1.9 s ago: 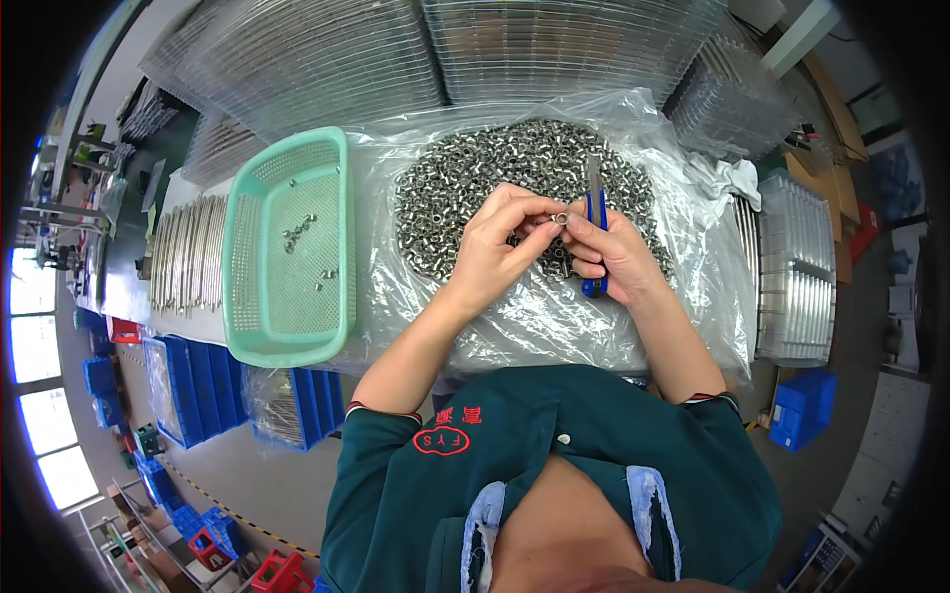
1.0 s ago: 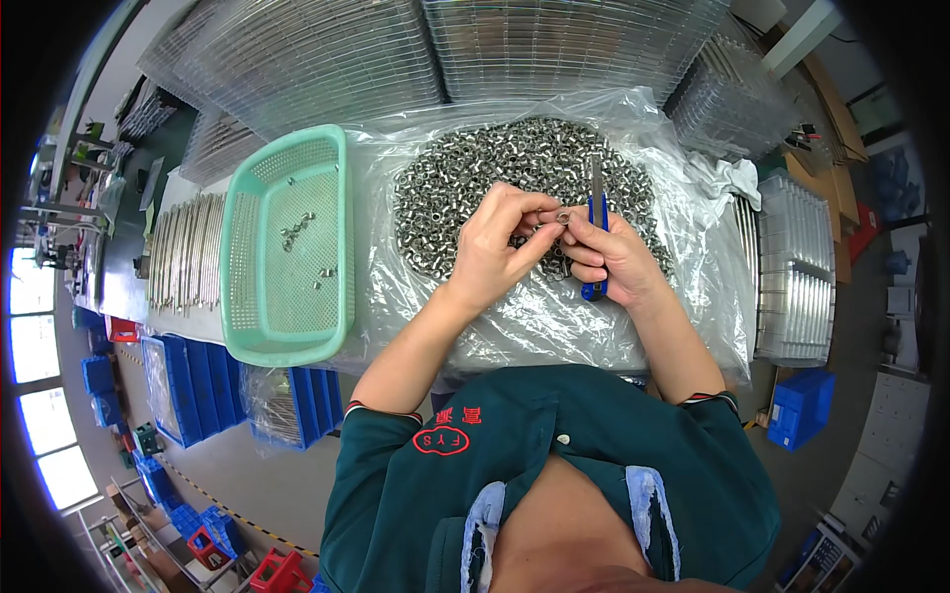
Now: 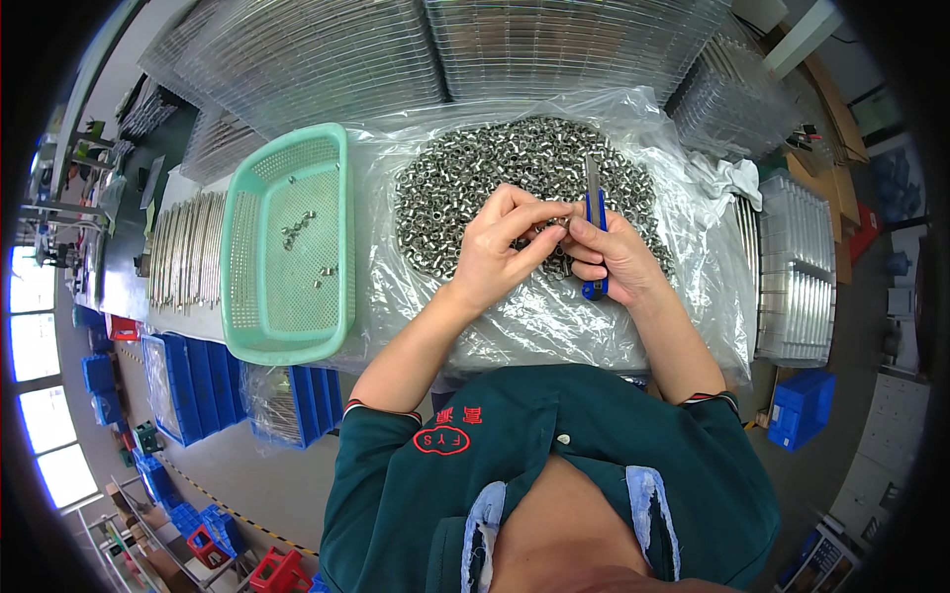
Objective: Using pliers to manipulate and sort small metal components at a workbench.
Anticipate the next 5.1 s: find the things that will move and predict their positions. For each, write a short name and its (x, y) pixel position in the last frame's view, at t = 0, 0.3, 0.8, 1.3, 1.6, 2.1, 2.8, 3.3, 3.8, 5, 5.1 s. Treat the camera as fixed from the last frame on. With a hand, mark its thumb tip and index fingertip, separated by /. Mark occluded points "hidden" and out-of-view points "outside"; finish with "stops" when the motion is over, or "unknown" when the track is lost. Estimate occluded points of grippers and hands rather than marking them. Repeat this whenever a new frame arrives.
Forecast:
left hand: (558, 231)/(566, 206) (559, 232)/(560, 209) (558, 230)/(555, 208) (556, 228)/(556, 199) (556, 228)/(553, 205) (556, 229)/(554, 204) (546, 228)/(547, 206) (382, 216)/(354, 189) (540, 213)/(536, 196) (558, 220)/(563, 196) (558, 221)/(562, 197)
right hand: (573, 216)/(569, 224) (574, 214)/(566, 225) (572, 212)/(566, 229) (571, 218)/(560, 211) (571, 218)/(557, 217) (571, 221)/(561, 215) (572, 224)/(562, 215) (581, 206)/(563, 204) (578, 209)/(566, 204) (576, 210)/(567, 220) (575, 211)/(568, 221)

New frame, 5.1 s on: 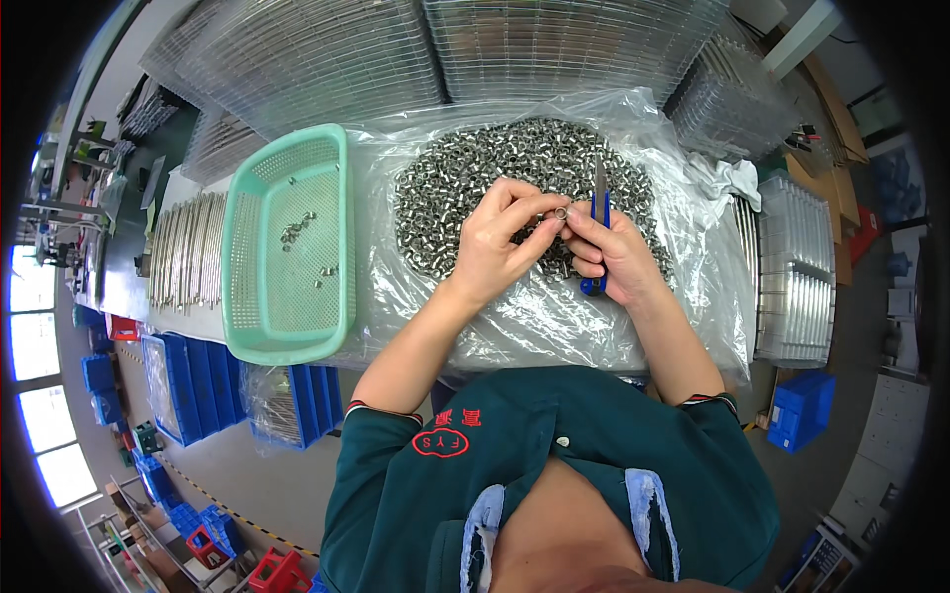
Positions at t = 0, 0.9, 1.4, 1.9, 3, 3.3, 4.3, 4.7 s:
left hand: (557, 222)/(561, 198) (555, 218)/(562, 196) (558, 224)/(560, 200) (558, 227)/(560, 203) (557, 223)/(560, 195) (553, 218)/(553, 199) (559, 229)/(553, 205) (304, 217)/(277, 203)
right hand: (574, 212)/(566, 222) (574, 215)/(566, 211) (572, 214)/(563, 210) (573, 214)/(562, 211) (573, 219)/(564, 206) (565, 225)/(564, 207) (573, 220)/(555, 221) (578, 207)/(552, 200)

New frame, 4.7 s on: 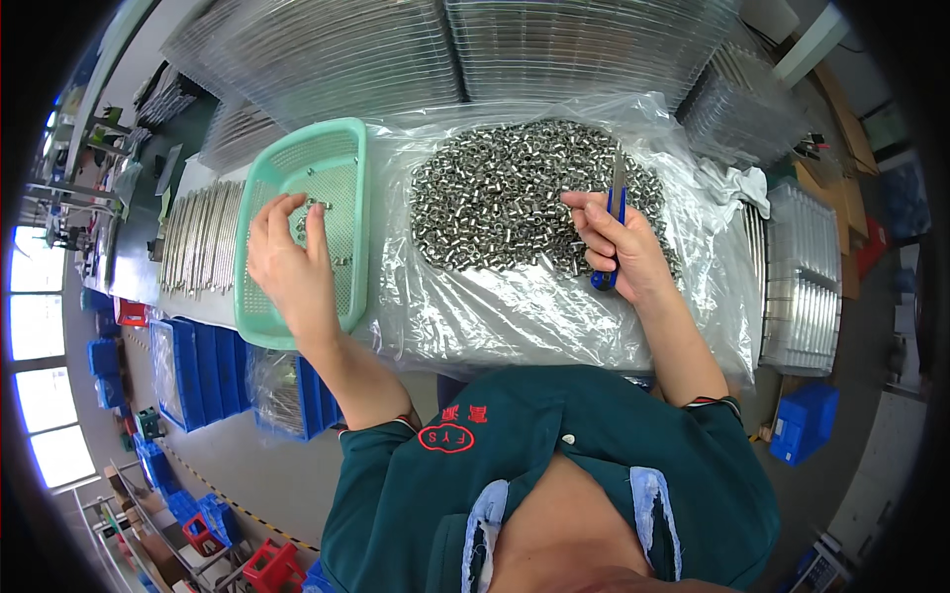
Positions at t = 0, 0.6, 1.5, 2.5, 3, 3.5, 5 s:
left hand: (323, 205)/(297, 189) (531, 204)/(529, 192) (571, 223)/(571, 201) stops
right hand: (590, 206)/(565, 199) (590, 202)/(571, 195) (587, 211)/(578, 220) (586, 215)/(578, 214) unknown

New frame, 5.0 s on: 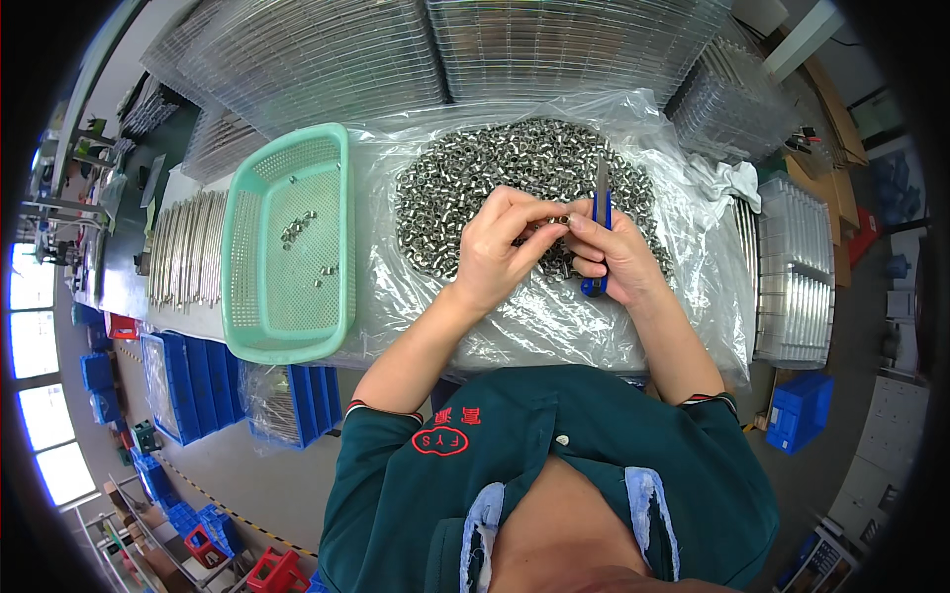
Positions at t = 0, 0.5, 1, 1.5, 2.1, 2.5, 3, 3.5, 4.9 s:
blue utility knife: (601, 219) (603, 219) (604, 215) (619, 208) (604, 214) stops
left hand: (560, 228)/(559, 207) (556, 227)/(562, 202) (313, 213)/(290, 200) (551, 217)/(546, 201) (550, 207)/(551, 186) (565, 222)/(570, 197) stops
right hand: (572, 218)/(561, 217) (574, 220)/(568, 216) (582, 209)/(568, 208) (596, 191)/(582, 192) (578, 203)/(569, 206) (580, 208)/(571, 212) stops

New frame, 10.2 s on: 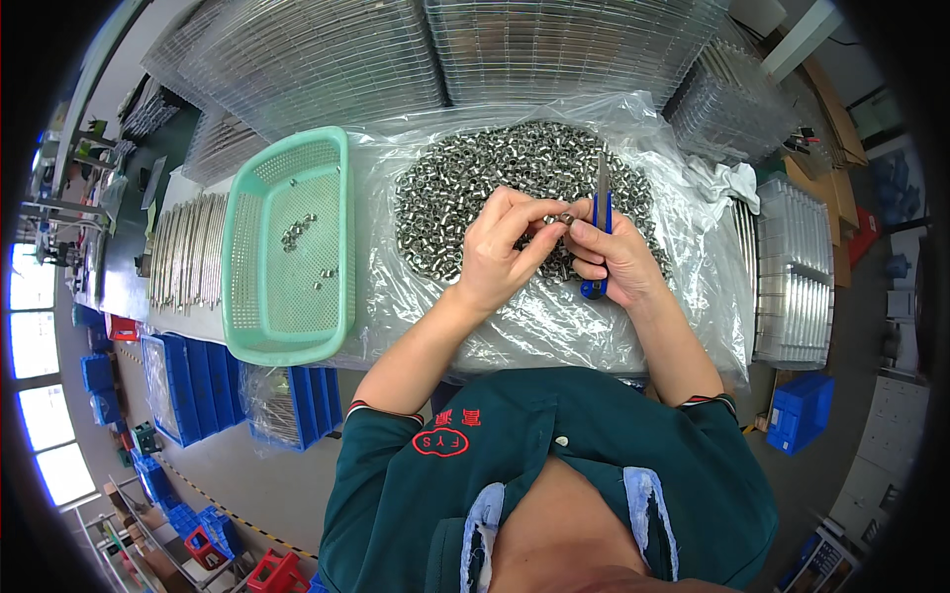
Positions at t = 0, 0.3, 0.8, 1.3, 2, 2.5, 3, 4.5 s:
right hand: (574, 224)/(568, 217) (573, 222)/(563, 217) (585, 204)/(564, 204) (585, 202)/(564, 204) (571, 213)/(565, 221) stops

